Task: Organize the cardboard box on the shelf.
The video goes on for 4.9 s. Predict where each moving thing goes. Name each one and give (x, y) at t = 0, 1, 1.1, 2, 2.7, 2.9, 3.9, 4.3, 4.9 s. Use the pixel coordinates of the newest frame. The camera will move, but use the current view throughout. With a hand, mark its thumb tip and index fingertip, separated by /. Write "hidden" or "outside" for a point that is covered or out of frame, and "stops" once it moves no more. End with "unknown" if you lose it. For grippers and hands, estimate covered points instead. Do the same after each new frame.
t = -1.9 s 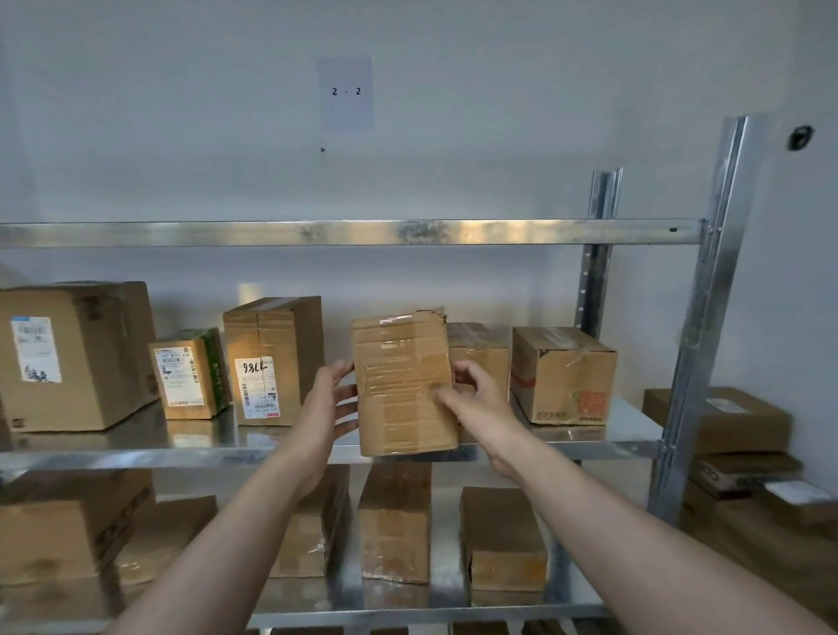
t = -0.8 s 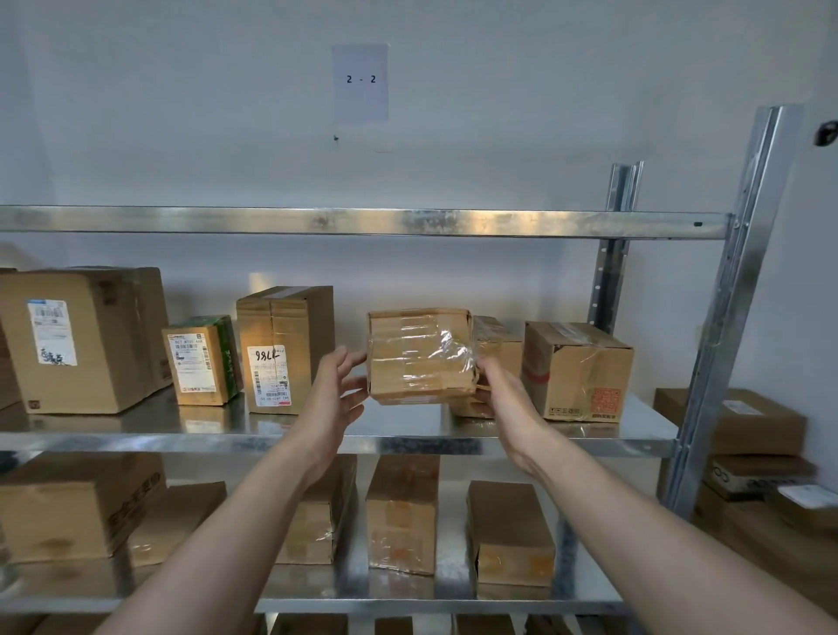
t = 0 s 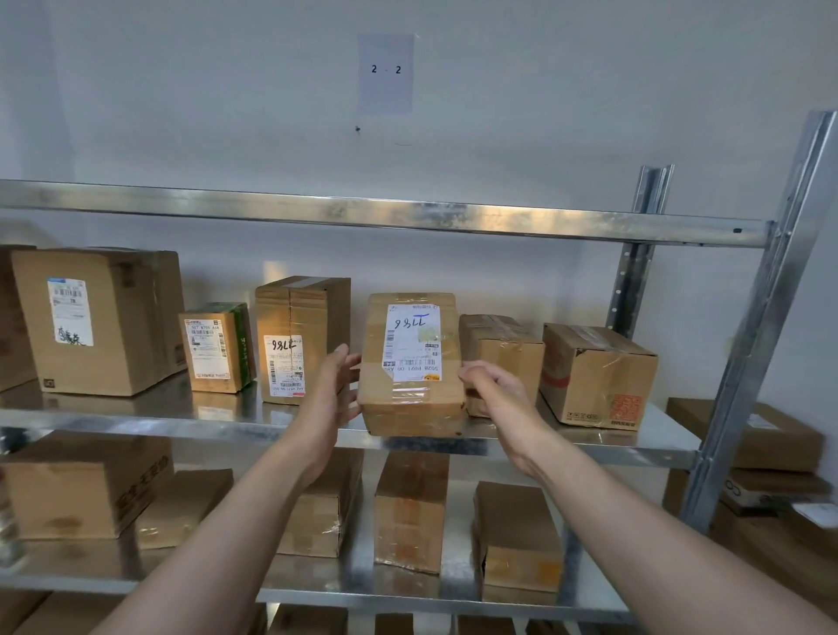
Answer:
small taped cardboard box with numbered label: (412, 364) (402, 354) (400, 355) (389, 347) stops
long cardboard box with white handwritten note: (501, 351) (501, 351) (501, 351) (501, 351) (505, 354) (504, 352) (549, 388) (561, 385) (572, 369)
left hand: (343, 345)/(372, 357) (367, 350)/(382, 353) (372, 350)/(385, 353) (453, 298)/(461, 315) (465, 322)/(482, 339) (461, 323)/(475, 338) (474, 353)/(494, 366) (479, 349)/(501, 359) (481, 352)/(510, 364)
right hand: (463, 369)/(447, 375) (420, 373)/(425, 367) (420, 372)/(425, 366) (520, 308)/(527, 299) (525, 344)/(523, 347) (530, 362)/(523, 347) (608, 371)/(575, 371) (620, 379)/(590, 381) (621, 375)/(591, 383)

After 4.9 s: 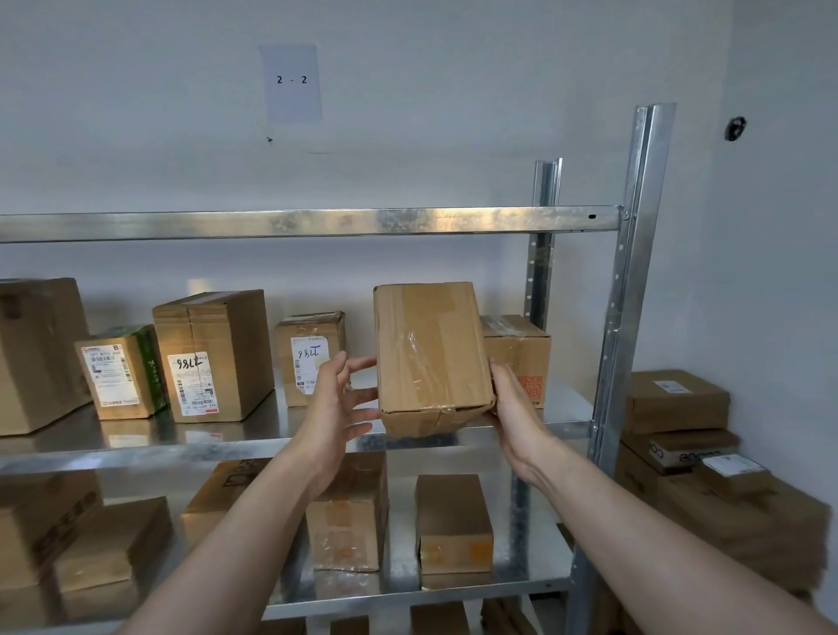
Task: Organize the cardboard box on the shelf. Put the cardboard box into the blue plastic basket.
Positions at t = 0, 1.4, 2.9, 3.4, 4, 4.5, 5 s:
long cardboard box with white handwritten note: (432, 357) (407, 362) outside outside outside outside outside
left hand: (341, 350)/(378, 358) (327, 369)/(359, 369) outside outside outside outside outside
right hand: (482, 358)/(464, 368) (455, 373)/(452, 346) outside outside outside outside outside

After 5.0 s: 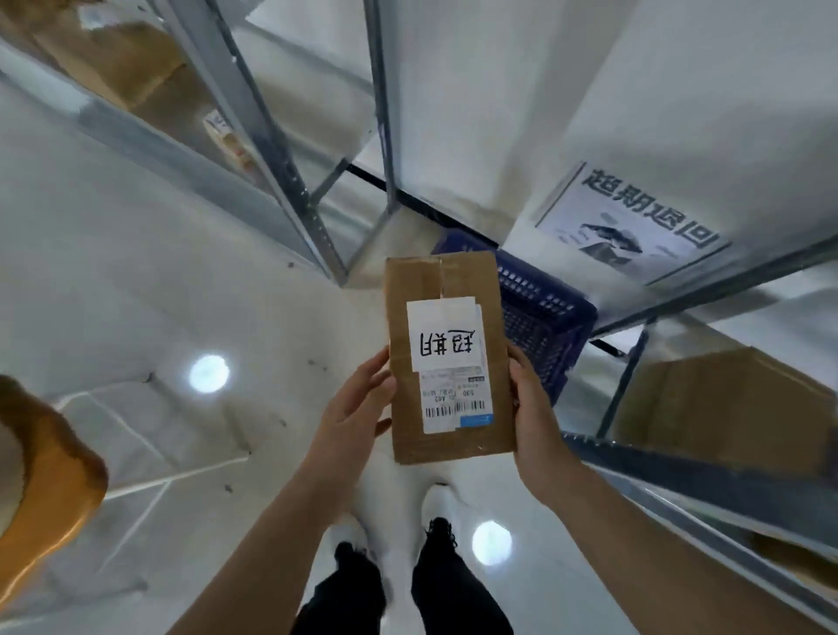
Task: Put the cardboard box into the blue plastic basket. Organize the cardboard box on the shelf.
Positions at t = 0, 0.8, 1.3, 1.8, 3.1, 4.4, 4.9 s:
long cardboard box with white handwritten note: (449, 357) (462, 295) (446, 304) (455, 290) hidden hidden hidden
left hand: (388, 377)/(398, 347) (445, 283)/(453, 290) (437, 298)/(438, 303) (456, 273)/(460, 257) unknown
right hand: (505, 361)/(484, 342) (487, 315)/(484, 305) (461, 313)/(455, 307) (486, 290)/(491, 274) unknown

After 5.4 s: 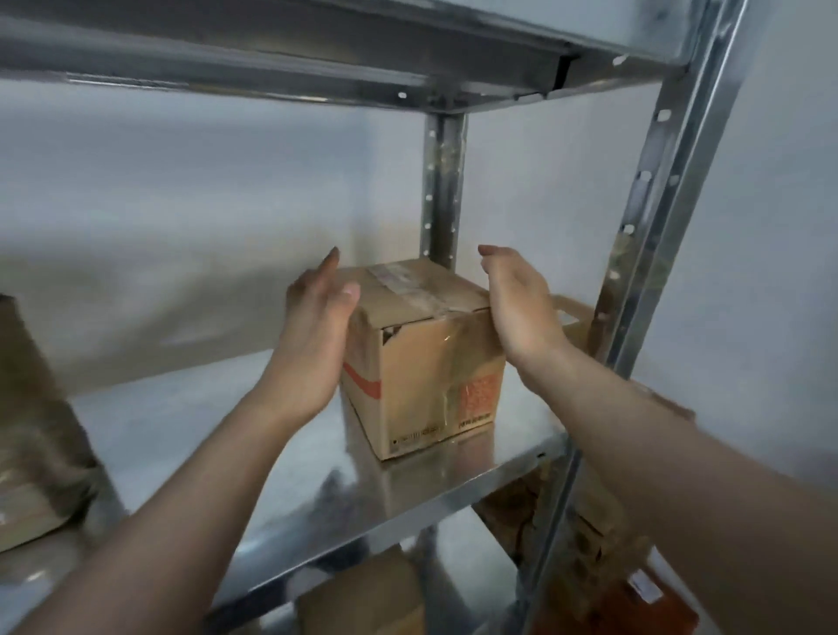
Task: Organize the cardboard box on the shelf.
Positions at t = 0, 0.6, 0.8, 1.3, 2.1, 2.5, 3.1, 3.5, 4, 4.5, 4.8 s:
cardboard box with red print: (422, 356) (405, 324) (401, 338) (426, 391) (472, 388) (475, 352) (465, 387) (462, 397) (460, 356) (440, 443) (355, 506)
left hand: (348, 270)/(360, 252) (352, 344)/(369, 315) (324, 367)/(370, 339) (345, 479)/(384, 399) (247, 520)/(376, 412) (228, 536)/(385, 439) (226, 617)/(406, 593) (222, 626)/(379, 469) outside/(369, 499) unknown
right hand: (494, 255)/(473, 250) (516, 296)/(479, 331) (538, 298)/(483, 343) (577, 339)/(559, 368) (656, 352)/(587, 355) (640, 351)/(586, 344) (641, 389)/(598, 350) (650, 378)/(607, 404) (624, 399)/(596, 350) (711, 513)/(561, 407) outside/(516, 469)

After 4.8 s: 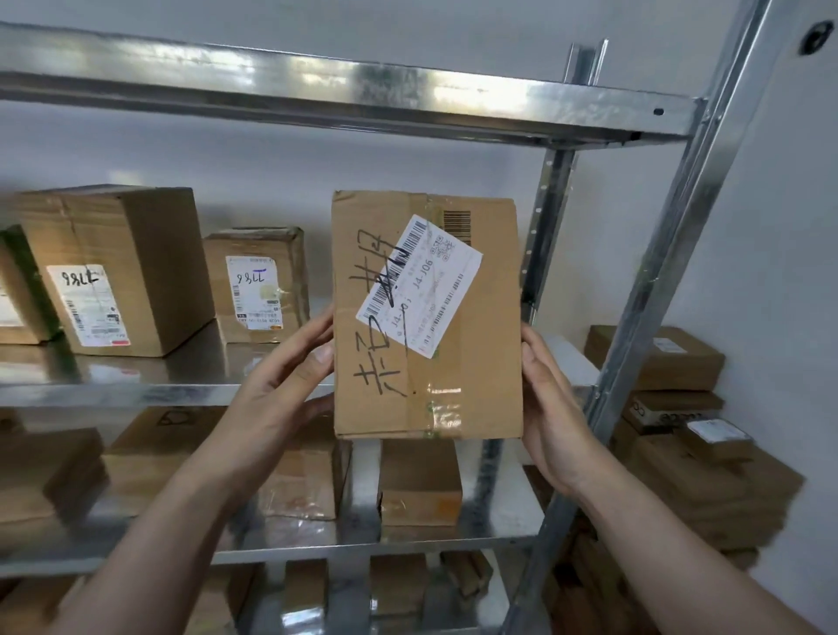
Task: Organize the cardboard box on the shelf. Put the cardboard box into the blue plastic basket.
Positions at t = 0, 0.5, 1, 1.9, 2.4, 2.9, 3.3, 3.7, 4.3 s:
cardboard box with red print: (427, 316) (210, 415) outside outside outside outside outside outside outside
left hand: (329, 350)/(340, 303) (70, 517)/(88, 440) outside outside outside outside outside outside outside
right hand: (514, 347)/(493, 313) (332, 413)/(307, 379) outside outside outside outside outside outside outside

